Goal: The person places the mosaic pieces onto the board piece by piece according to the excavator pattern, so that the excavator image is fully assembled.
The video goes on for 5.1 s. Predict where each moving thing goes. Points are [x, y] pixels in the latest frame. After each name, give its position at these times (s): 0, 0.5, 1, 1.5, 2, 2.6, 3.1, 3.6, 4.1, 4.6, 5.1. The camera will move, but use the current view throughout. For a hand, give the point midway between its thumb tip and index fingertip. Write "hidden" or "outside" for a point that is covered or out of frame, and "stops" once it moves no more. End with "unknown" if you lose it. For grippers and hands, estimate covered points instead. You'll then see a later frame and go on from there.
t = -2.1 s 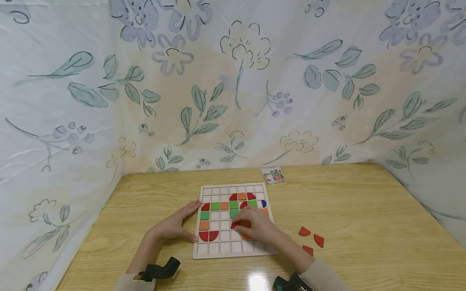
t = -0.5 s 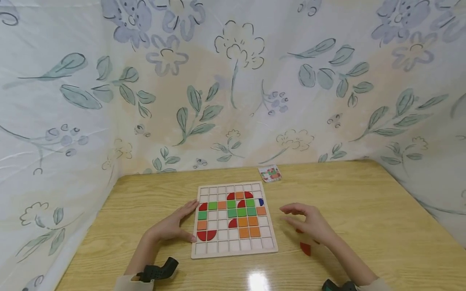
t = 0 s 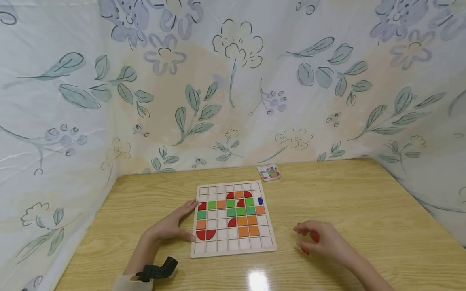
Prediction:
red quarter-circle mosaic piece: [304, 249] [304, 247] [285, 244] [239, 233] [232, 231] stops
right hand: [299, 240] [305, 252] [286, 247] [240, 238] [230, 236] [233, 237] [233, 236] [232, 235] [264, 217] [299, 222] [299, 228]

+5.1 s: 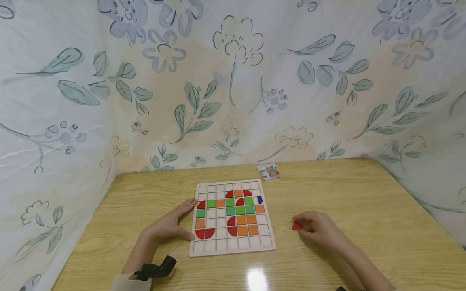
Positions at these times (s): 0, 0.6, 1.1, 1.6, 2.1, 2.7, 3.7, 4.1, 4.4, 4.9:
red quarter-circle mosaic piece: [297, 226] [292, 218] [277, 216] [261, 216] stops
red quarter-circle mosaic piece: [314, 235] [314, 235] [314, 235] [314, 235] [314, 235] hidden [305, 238] [304, 237] [298, 234] [290, 232]
right hand: [298, 227] [292, 217] [278, 212] [262, 214] [262, 219] [299, 222] [303, 238] [301, 235] [296, 234] [293, 227]

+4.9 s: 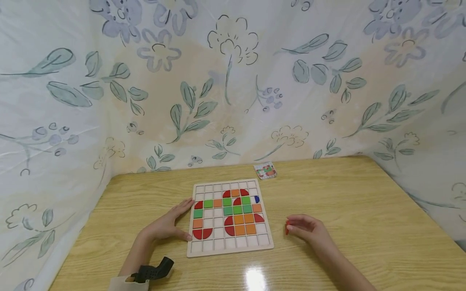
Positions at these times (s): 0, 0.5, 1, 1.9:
red quarter-circle mosaic piece: [287, 230] [265, 228] [260, 227] [261, 226]
right hand: [290, 225] [266, 225] [259, 225] [264, 226]

